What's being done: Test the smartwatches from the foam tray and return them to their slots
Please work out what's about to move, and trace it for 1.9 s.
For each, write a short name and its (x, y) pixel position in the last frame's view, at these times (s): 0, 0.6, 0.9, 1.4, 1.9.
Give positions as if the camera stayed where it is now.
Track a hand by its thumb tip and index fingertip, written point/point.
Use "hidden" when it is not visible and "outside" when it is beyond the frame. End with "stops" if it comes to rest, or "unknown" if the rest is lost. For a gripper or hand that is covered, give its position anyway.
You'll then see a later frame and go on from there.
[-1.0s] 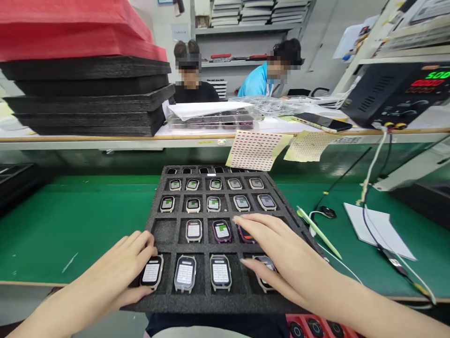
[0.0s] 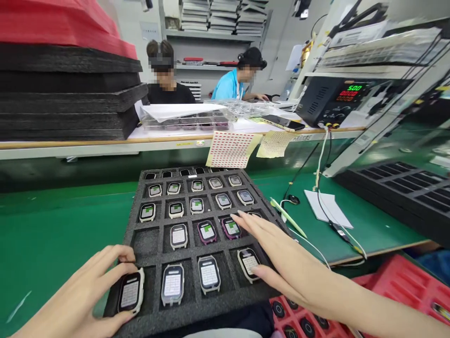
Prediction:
silver smartwatch: (127, 270) (120, 236) (140, 234) (144, 229) (151, 234)
silver smartwatch: (179, 236) (179, 236) (179, 234) (190, 219) (193, 220)
right hand: (250, 257)/(236, 219) (177, 237)/(177, 235) (183, 235)/(169, 234) (188, 228)/(176, 205) (189, 236)/(184, 210)

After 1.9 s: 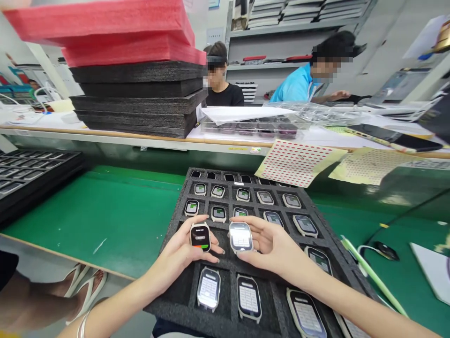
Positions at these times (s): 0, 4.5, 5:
silver smartwatch: (200, 238) (206, 249) (207, 240)
left hand: (205, 246)/(210, 217) (216, 250)/(221, 216) (219, 255)/(218, 212)

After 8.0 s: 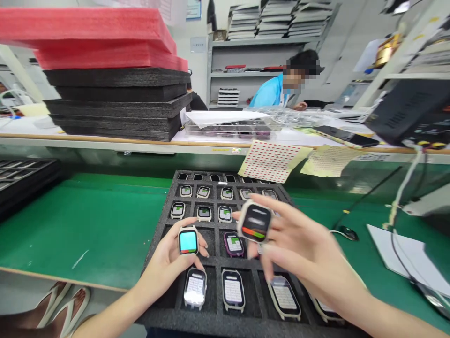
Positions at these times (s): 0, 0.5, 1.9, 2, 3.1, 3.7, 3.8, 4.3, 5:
silver smartwatch: (188, 241) (195, 245) (197, 248) (197, 248) (195, 250) (195, 251) (195, 251) (158, 267) hidden
silver smartwatch: (255, 222) (238, 241) (233, 246) (234, 247) (235, 250) (232, 249) (231, 249) (216, 245) (211, 258)
silver smartwatch: (233, 289) (233, 289) (233, 289) (233, 289) (233, 289) (233, 289) (233, 289) (233, 289) (233, 313)
left hand: (201, 251)/(199, 218) (203, 254)/(201, 222) (205, 261)/(202, 224) (205, 260)/(202, 225) (206, 260)/(203, 225) (205, 263)/(202, 225) (205, 264)/(201, 224) (165, 277)/(170, 244) unknown
right hand: (254, 241)/(244, 201) (234, 241)/(226, 225) (241, 263)/(224, 225) (237, 257)/(224, 227) (235, 245)/(224, 231) (233, 262)/(221, 228) (232, 264)/(220, 228) (217, 265)/(206, 224) (234, 328)/(235, 299)

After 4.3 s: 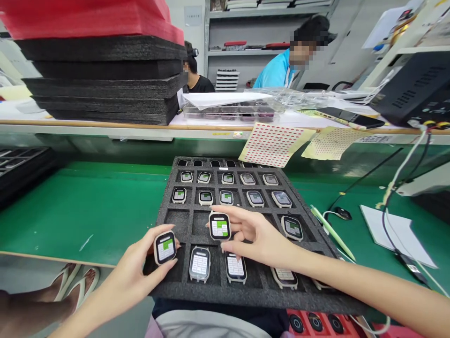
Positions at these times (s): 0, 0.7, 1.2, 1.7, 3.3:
silver smartwatch: (165, 248) hidden hidden hidden (191, 269)
silver smartwatch: (220, 226) (214, 235) stops
silver smartwatch: (200, 264) hidden hidden (230, 218) (237, 216)
silver smartwatch: (236, 267) (233, 283) (272, 258) (277, 204) (274, 219)
right hand: (222, 244)/(209, 207) (238, 298)/(238, 274) (287, 289)/(259, 248) (278, 226)/(267, 190) (274, 211)/(261, 204)

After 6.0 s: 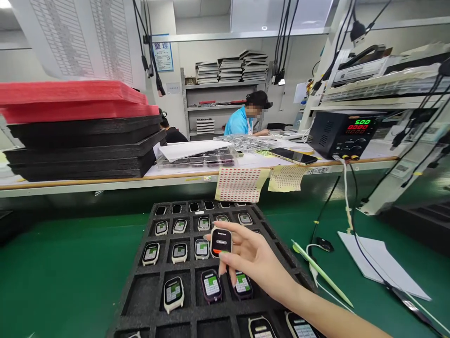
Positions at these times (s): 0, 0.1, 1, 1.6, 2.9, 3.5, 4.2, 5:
silver smartwatch: hidden hidden (193, 267) (193, 270) (171, 329) outside outside outside
silver smartwatch: (221, 242) (222, 244) (220, 257) (223, 261) (215, 281) (215, 323) (214, 337) outside
right hand: (222, 252)/(215, 222) (223, 257)/(214, 225) (223, 271)/(212, 237) (221, 254)/(212, 243) (215, 299)/(201, 260) outside/(198, 299) outside/(196, 313) outside/(190, 310)

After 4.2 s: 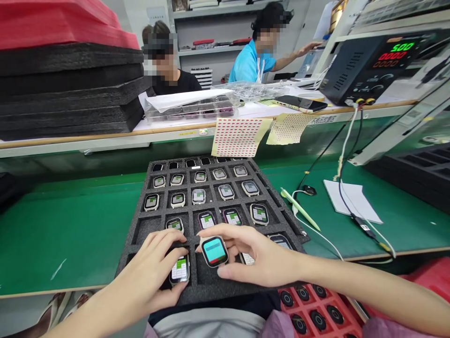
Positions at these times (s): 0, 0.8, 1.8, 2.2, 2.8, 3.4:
silver smartwatch: (214, 251) (210, 252) hidden hidden (218, 263) (218, 263)
silver smartwatch: (247, 257) (247, 257) (247, 257) (252, 263) (225, 208) (213, 197)
silver smartwatch: (281, 244) (281, 244) (281, 244) (298, 256) (265, 204) (249, 203)
left hand: (177, 274)/(189, 256) (177, 273)/(189, 255) (253, 272)/(249, 254) (253, 277)/(256, 256) (230, 223)/(231, 201) (219, 205)/(223, 186)
right hand: (220, 272)/(198, 236) (218, 271)/(194, 235) (299, 274)/(290, 252) (308, 276)/(288, 244) (258, 223)/(254, 194) (244, 197)/(239, 193)

